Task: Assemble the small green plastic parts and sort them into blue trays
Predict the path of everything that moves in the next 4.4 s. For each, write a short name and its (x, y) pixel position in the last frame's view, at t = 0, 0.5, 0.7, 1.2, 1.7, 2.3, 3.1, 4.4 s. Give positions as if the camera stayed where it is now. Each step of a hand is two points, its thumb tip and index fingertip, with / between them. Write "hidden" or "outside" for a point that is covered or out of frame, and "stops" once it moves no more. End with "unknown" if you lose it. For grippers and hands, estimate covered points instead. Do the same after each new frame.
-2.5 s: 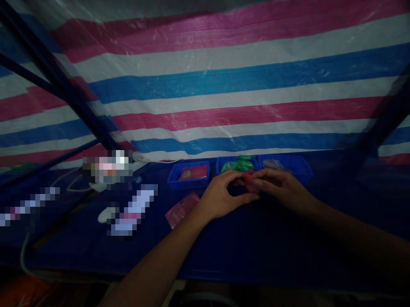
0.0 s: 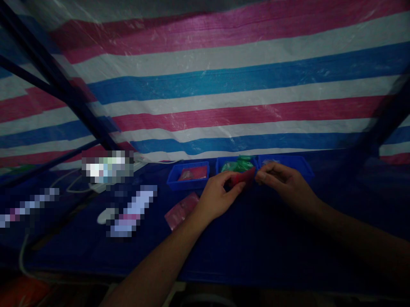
pink zip bag of small parts: (242, 177) (245, 184) (247, 182) (193, 156) (199, 170) stops
pink zip bag of small parts: (181, 211) (181, 211) (181, 211) (181, 211) (181, 211) (181, 211) (221, 201) (253, 175)
left hand: (245, 184)/(246, 180) (254, 195)/(252, 193) (251, 192)/(248, 187) (187, 156)/(179, 150) (205, 168)/(198, 162) (200, 171)/(202, 171) (219, 203)/(228, 191) (249, 183)/(245, 177)
right hand: (258, 175)/(260, 179) (254, 186)/(254, 185) (260, 178)/(261, 176) (259, 175)/(259, 180) (256, 178)/(257, 185) (255, 178)/(257, 185) (253, 183)/(252, 186) (258, 177)/(258, 169)

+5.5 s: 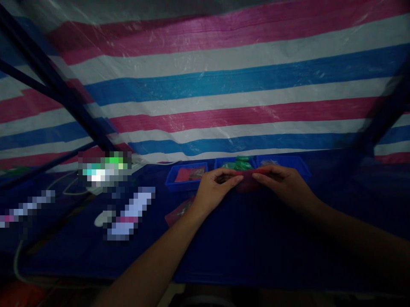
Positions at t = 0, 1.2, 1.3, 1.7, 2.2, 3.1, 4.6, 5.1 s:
pink zip bag of small parts: (247, 179) (226, 165) (214, 162) (191, 170) (190, 173) stops
pink zip bag of small parts: (180, 211) (180, 211) (180, 211) (180, 211) (195, 211) (254, 180) (243, 178) (246, 178)
left hand: (242, 179)/(239, 176) (221, 165)/(216, 160) (207, 160)/(201, 151) (185, 167)/(179, 158) (204, 210)/(200, 199) (248, 185)/(245, 176) (248, 187)/(251, 178) (245, 190)/(245, 178)
right hand: (254, 178)/(253, 175) (260, 169)/(259, 172) (260, 169)/(259, 172) (257, 173)/(257, 177) (254, 176)/(254, 180) (252, 182)/(253, 177) (254, 180)/(252, 180) (256, 176)/(256, 173)

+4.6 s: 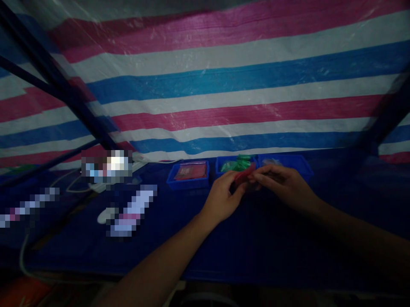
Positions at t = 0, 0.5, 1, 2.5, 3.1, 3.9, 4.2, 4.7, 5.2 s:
pink zip bag of small parts: (245, 177) (247, 177) (248, 179) (246, 176) (248, 178) (248, 178) (240, 168) (198, 169) (189, 166)
left hand: (250, 185)/(252, 177) (247, 188)/(246, 176) (248, 190)/(247, 178) (244, 185)/(242, 175) (249, 190)/(247, 180) (251, 190)/(249, 179) (234, 172)/(228, 170) (197, 168)/(199, 164) (209, 175)/(209, 170)
right hand: (256, 179)/(254, 179) (258, 174)/(257, 171) (256, 176)/(255, 174) (256, 178)/(258, 175) (256, 179)/(257, 175) (258, 176)/(258, 175) (256, 176)/(257, 176) (255, 179)/(254, 180) (254, 181)/(253, 182)

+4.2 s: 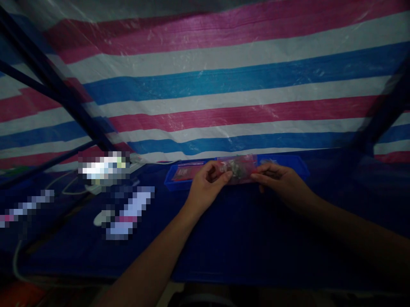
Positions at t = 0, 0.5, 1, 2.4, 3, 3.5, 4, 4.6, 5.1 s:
pink zip bag of small parts: (237, 169) (196, 171) (187, 168) (194, 169) stops
blue plastic tray: (284, 164) (284, 164) (284, 164) (284, 164) (284, 164) (279, 166) (290, 147) (262, 178) (259, 183)
bunch of clear bags of small parts: hidden (270, 164) (270, 164) (270, 164) (270, 164) (270, 164) (285, 142) (261, 179) (255, 183)
left hand: (232, 173)/(226, 170) (195, 169)/(197, 165) (207, 176)/(207, 171) (209, 179)/(207, 171) (212, 178)/(207, 164) (216, 178)/(218, 168) (221, 179)/(221, 167) (227, 188)/(234, 184) (246, 202)/(255, 195)
right hand: (254, 176)/(254, 176) (253, 180)/(252, 181) (252, 182)/(251, 182) (242, 198)/(239, 198) (274, 165)/(269, 147) (288, 176)/(286, 144) (294, 158)/(314, 125) (279, 191)/(293, 141) (274, 200)/(291, 143)

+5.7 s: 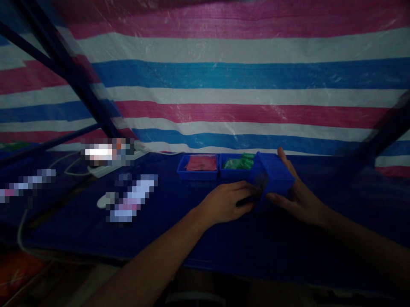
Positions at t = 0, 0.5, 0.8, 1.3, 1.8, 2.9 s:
blue plastic tray: (271, 179) (261, 179) (251, 180) (269, 165) (301, 146) (287, 170)
bunch of clear bags of small parts: (258, 183) (245, 192) (241, 199) (258, 203) stops
left hand: (254, 205)/(262, 198) (245, 205)/(240, 205) (242, 210)/(227, 204) (241, 224)/(221, 208) (246, 226)/(221, 209) (226, 176)/(229, 168)
right hand: (268, 198)/(285, 154) (258, 208)/(267, 158) (257, 206)/(258, 162) (266, 189)/(279, 150) (310, 154)/(297, 145) (297, 162)/(291, 162)

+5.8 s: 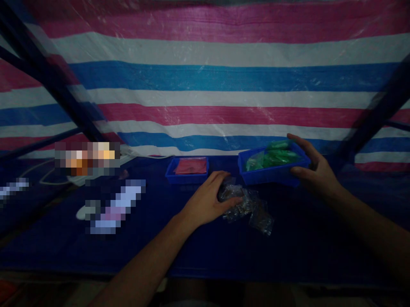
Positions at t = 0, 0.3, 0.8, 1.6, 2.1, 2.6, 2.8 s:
blue plastic tray: (274, 165) (271, 169) (270, 179) (270, 179) (258, 176) (251, 172) (259, 170)
bunch of bagged green plastic parts: (272, 157) (270, 161) (268, 173) (250, 191) (247, 203) (250, 207) (253, 209)
left hand: (242, 202)/(235, 176) (242, 203)/(236, 175) (246, 211)/(240, 179) (255, 226)/(249, 169) (261, 231)/(260, 177) (260, 232)/(257, 179) (262, 235)/(266, 198)
right hand: (288, 166)/(290, 136) (287, 173)/(286, 139) (288, 179)/(276, 147) (278, 177)/(280, 140) (257, 191)/(267, 142) (246, 186)/(248, 134) (254, 173)/(258, 132)

